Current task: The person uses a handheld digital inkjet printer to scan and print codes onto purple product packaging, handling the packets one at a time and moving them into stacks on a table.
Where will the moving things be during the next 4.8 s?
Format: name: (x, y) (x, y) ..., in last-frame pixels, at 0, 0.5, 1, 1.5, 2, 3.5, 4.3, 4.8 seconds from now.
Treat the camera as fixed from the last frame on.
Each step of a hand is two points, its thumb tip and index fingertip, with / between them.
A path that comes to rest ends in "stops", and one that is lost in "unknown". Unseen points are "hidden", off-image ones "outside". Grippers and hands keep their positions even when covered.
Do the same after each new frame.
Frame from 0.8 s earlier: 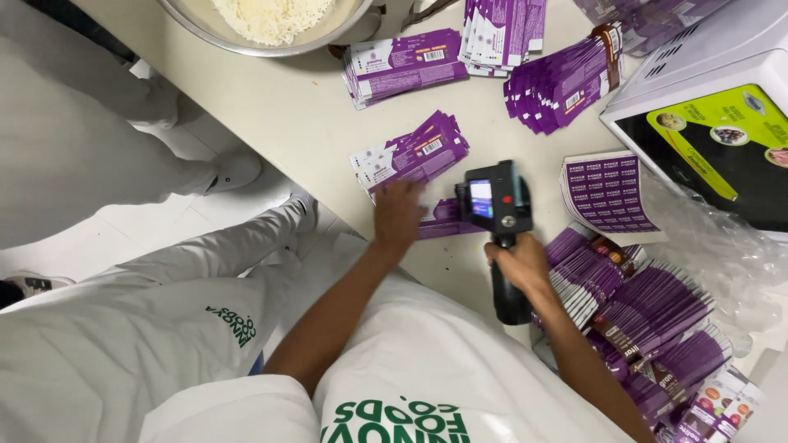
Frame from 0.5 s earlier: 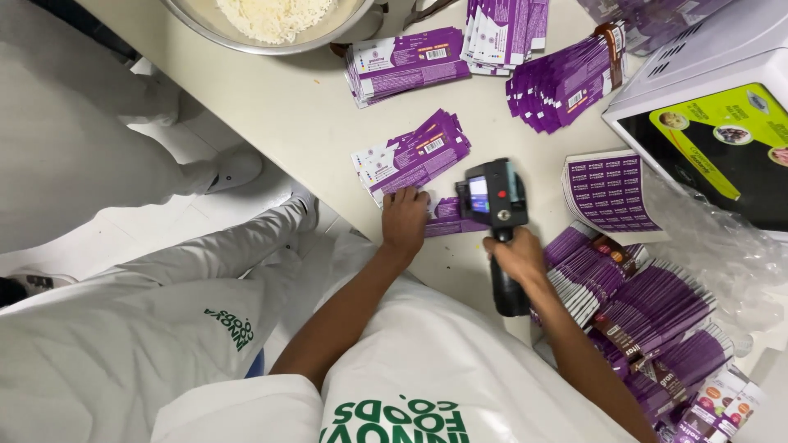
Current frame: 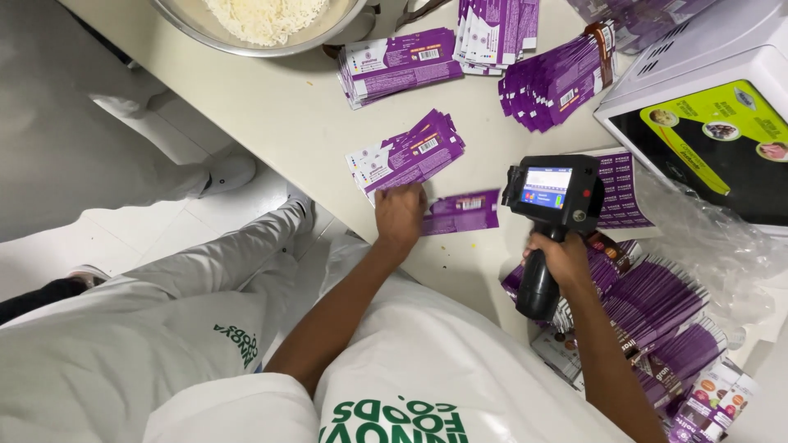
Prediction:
black handheld inkjet printer: (552, 219) (485, 218) (545, 214) (544, 208) (574, 206) (531, 231) (527, 224) (508, 225)
fanned bunch of purple packets: (408, 154) (408, 154) (418, 150) (432, 154) outside (478, 31) stops
stack of purple packets: (400, 65) (400, 65) (400, 65) (400, 65) (400, 65) (454, 220) (442, 223) (442, 223)
purple packet: (447, 208) (408, 146) hidden hidden hidden hidden hidden hidden
purple packet: (453, 223) (440, 217) (424, 157) hidden hidden hidden hidden hidden
purple packet: hidden hidden hidden hidden hidden (478, 217) (429, 189) (402, 169)
left hand: (418, 205)/(421, 198) (423, 210)/(419, 194) (401, 175)/(381, 130) (421, 178)/(410, 158) (451, 31)/(436, 13) (419, 225)/(417, 209) (390, 190)/(386, 171) (423, 226)/(418, 210)
right hand: (518, 242)/(524, 243) (468, 248)/(479, 246) (513, 242)/(517, 238) (511, 241)/(510, 238) (532, 231)/(533, 230) (496, 257)/(506, 261) (500, 253)/(510, 259) (491, 255)/(501, 255)

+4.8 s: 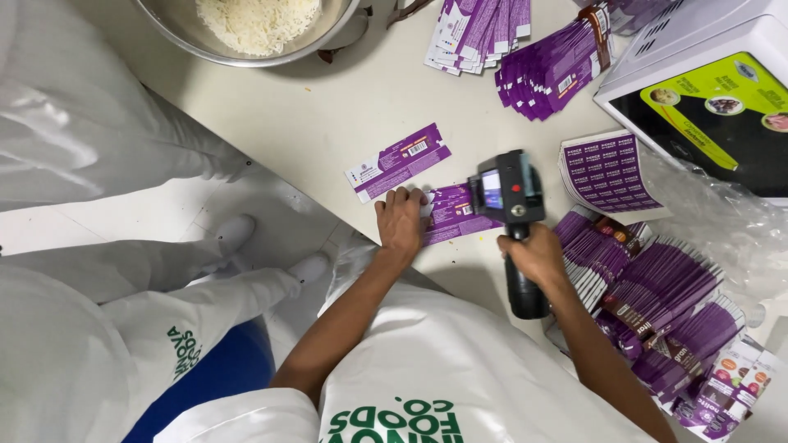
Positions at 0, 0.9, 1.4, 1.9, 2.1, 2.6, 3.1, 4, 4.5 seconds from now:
black handheld inkjet printer: (513, 214) (534, 216) (511, 215) (481, 217) (501, 211) (490, 216) (540, 207) (501, 211) (535, 206)
purple packet: (449, 212) (426, 167) (399, 154) (399, 154) (399, 154) hidden hidden hidden hidden
purple packet: hidden (449, 211) (448, 212) (393, 145) (393, 145) hidden hidden hidden hidden
purple packet: hidden hidden hidden (437, 209) (440, 208) (394, 133) stops
purple packet: hidden hidden hidden hidden hidden (441, 210) (439, 189) (397, 150) (397, 150)
left hand: (429, 222)/(423, 206) (396, 176)/(389, 160) (428, 218)/(421, 212) (426, 218)/(423, 200) (423, 216)/(419, 201) (428, 213)/(426, 198) (405, 192)/(401, 185) (429, 206)/(424, 193) (425, 208)/(420, 200)
right hand: (498, 245)/(508, 245) (511, 251)/(520, 252) (497, 248)/(507, 246) (472, 247)/(479, 248) (487, 243)/(498, 243) (480, 247)/(488, 249) (514, 236)/(525, 241) (488, 242)/(496, 245) (513, 236)/(524, 236)

